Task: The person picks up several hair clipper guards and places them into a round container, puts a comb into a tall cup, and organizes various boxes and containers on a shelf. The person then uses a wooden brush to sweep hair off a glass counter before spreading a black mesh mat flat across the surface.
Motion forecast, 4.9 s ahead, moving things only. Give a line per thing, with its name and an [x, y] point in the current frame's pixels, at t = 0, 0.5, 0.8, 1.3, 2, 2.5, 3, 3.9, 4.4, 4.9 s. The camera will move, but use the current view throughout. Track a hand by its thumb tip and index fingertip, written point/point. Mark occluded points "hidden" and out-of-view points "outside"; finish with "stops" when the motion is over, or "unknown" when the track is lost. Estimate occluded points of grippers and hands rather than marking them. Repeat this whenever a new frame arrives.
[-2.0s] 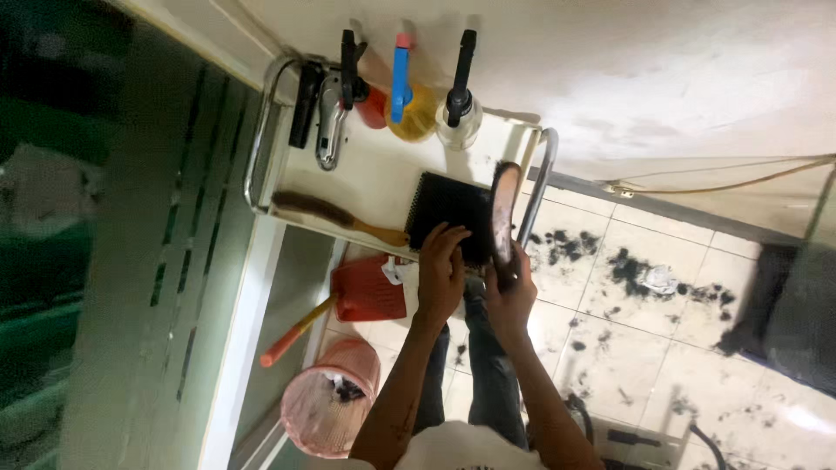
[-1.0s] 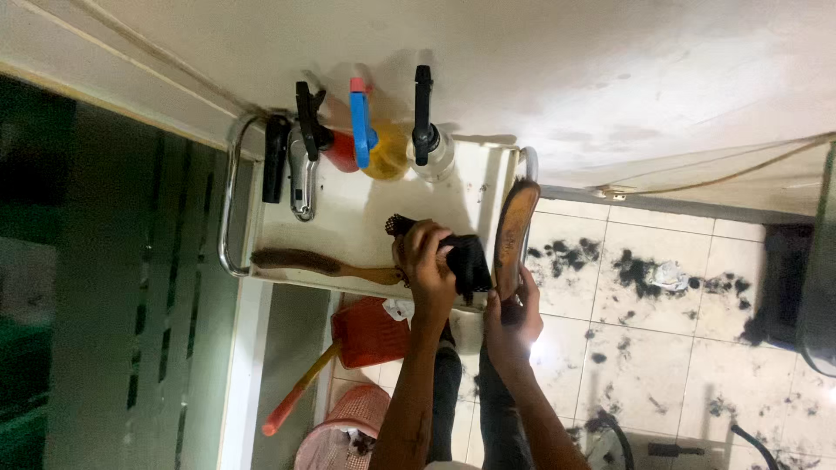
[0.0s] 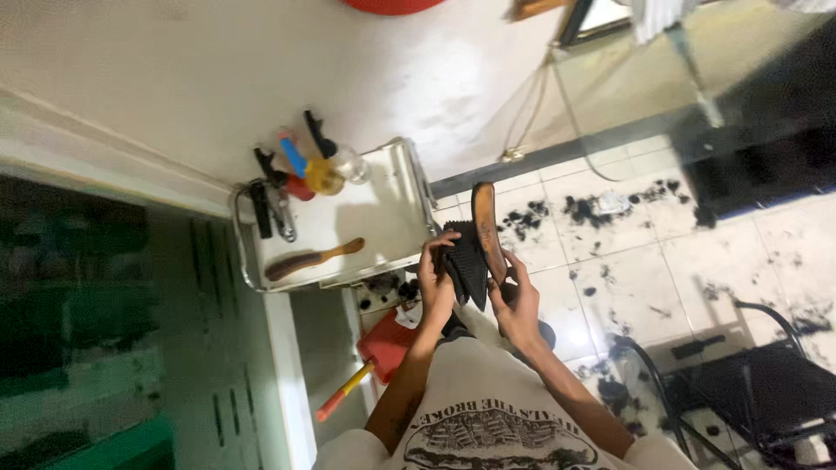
dark wooden hair brush: [490, 240] [604, 265] [683, 257] [769, 221] outside outside outside stops
black mesh mat: [466, 262] [582, 298] [655, 297] [749, 264] outside outside outside outside outside outside
left hand: [455, 257]/[452, 247] [566, 293]/[575, 276] [632, 284]/[647, 267] [735, 234]/[734, 229] outside outside outside/[835, 62] outside/[833, 98] [815, 110]/[799, 90] outside/[810, 105]
right hand: [492, 282]/[504, 249] [604, 311]/[626, 282] [690, 305]/[701, 280] [790, 262]/[823, 236] outside outside outside outside outside outside/[822, 89]

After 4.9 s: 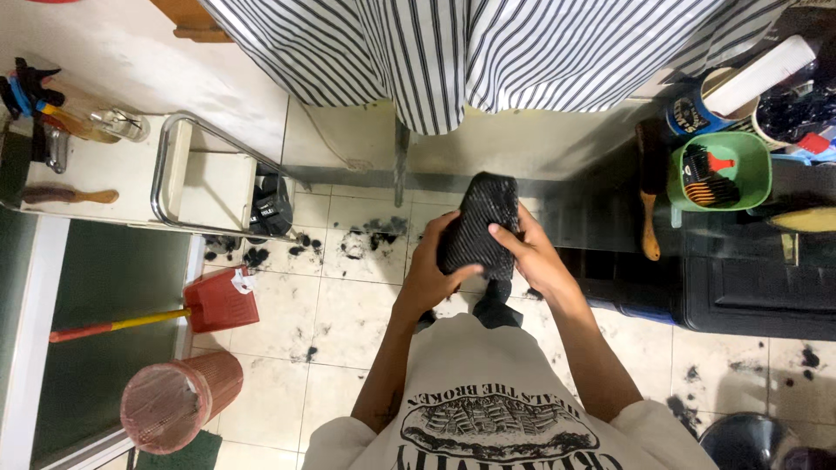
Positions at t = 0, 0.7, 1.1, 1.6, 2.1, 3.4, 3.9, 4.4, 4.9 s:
black mesh mat: [481, 226] [464, 259] [459, 238] [466, 236] [474, 266] [403, 245] [430, 246] [449, 215] [458, 191]
left hand: [484, 272]/[457, 214] [385, 227]/[389, 231] [449, 232]/[448, 246] [449, 236]/[448, 251] [455, 273]/[443, 256] [305, 248]/[312, 240] [304, 235]/[304, 229] [359, 219]/[338, 180] [380, 204]/[374, 177]
right hand: [494, 225]/[492, 200] [541, 213]/[544, 199] [455, 253]/[467, 237] [473, 243]/[478, 240] [515, 236]/[521, 217] [511, 283]/[511, 276] [561, 249]/[570, 245] [527, 218]/[567, 186] [500, 220]/[512, 193]

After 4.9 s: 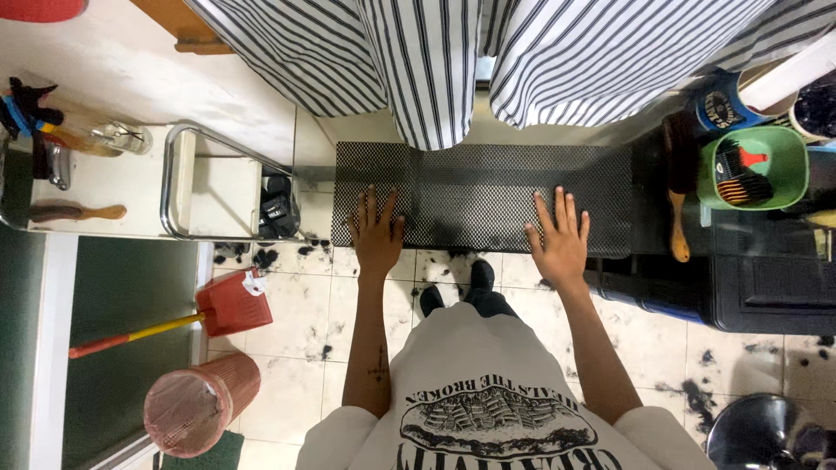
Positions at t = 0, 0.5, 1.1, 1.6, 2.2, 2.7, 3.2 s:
black mesh mat: [483, 197] [475, 186] [475, 190] [474, 181] [474, 174] stops
left hand: [402, 212]/[395, 186] [429, 221]/[425, 196] [432, 198]/[422, 167] [422, 214]/[418, 186] [423, 202]/[417, 176] [424, 199]/[417, 171] [420, 198]/[410, 171]
right hand: [528, 225]/[539, 196] [516, 224]/[532, 193] [516, 206]/[530, 176] [526, 228]/[543, 198] [525, 215]/[542, 185] stops

